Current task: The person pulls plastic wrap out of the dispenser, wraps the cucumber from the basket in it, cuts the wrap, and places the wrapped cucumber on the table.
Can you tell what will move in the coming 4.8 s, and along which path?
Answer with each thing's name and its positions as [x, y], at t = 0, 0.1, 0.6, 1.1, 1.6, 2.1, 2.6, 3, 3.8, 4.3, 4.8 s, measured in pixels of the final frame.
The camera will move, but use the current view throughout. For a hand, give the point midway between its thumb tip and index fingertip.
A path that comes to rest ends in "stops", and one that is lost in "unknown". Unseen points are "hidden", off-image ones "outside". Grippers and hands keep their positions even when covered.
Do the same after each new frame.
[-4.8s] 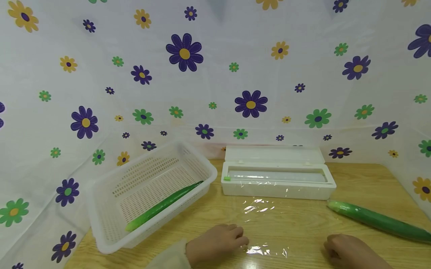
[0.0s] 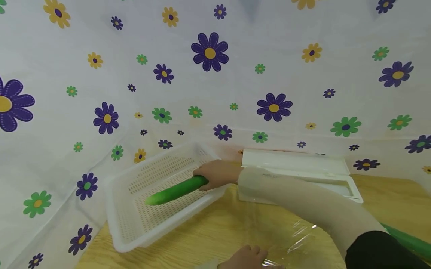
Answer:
green cucumber: [187, 187] [190, 185] [216, 175] [261, 183] [298, 217] [303, 239] [301, 247] [301, 249] [295, 248] stops
left hand: [266, 265] [269, 268] [270, 268] [269, 263] [270, 268] [268, 264] [266, 263] [268, 264] [269, 266] [255, 262] [231, 240]
right hand: [193, 182] [196, 181] [222, 172] [263, 181] [295, 214] [301, 235] [296, 242] [295, 243] [290, 241] stops

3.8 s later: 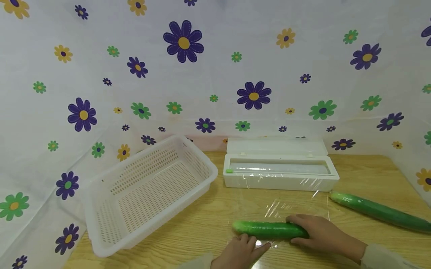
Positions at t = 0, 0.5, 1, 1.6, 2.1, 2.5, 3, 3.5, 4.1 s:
left hand: [257, 250] [244, 248] [220, 230] [223, 234] [230, 216] [230, 214] [235, 218] [240, 222] [243, 219]
right hand: [276, 225] [275, 228] [275, 227] [275, 225] [275, 226] [275, 226] [275, 225] [275, 224] [310, 229]

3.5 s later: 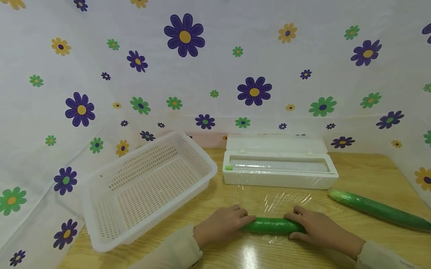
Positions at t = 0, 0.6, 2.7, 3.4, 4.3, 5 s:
left hand: [240, 219] [242, 216] [243, 212] [242, 212] [235, 209] [237, 211]
right hand: [274, 221] [309, 225] [307, 217] [308, 223] [307, 221] [305, 219]

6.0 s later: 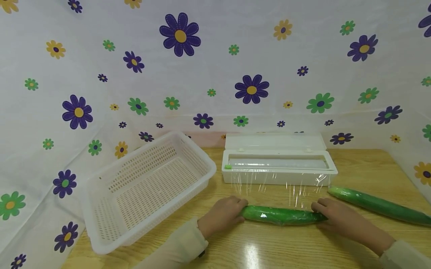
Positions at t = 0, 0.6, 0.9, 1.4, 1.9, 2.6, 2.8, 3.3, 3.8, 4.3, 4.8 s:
left hand: [237, 207] [237, 208] [237, 208] [237, 208] [243, 206] [244, 203] [243, 203] [241, 200] [229, 193] [246, 203] [245, 202]
right hand: [301, 214] [285, 211] [279, 214] [279, 209] [278, 208] [280, 207] [280, 209] [279, 215] [279, 211] [279, 209] [300, 209]

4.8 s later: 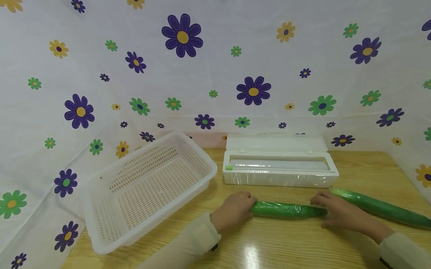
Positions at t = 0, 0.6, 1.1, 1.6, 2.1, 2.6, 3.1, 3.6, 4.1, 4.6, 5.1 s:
left hand: [245, 204] [245, 202] [245, 202] [245, 202] [245, 202] [245, 202] [245, 202] [238, 201] [228, 198] [224, 198] [229, 196]
right hand: [301, 210] [307, 209] [308, 210] [309, 207] [312, 208] [307, 203] [305, 212] [304, 209] [304, 205] stops

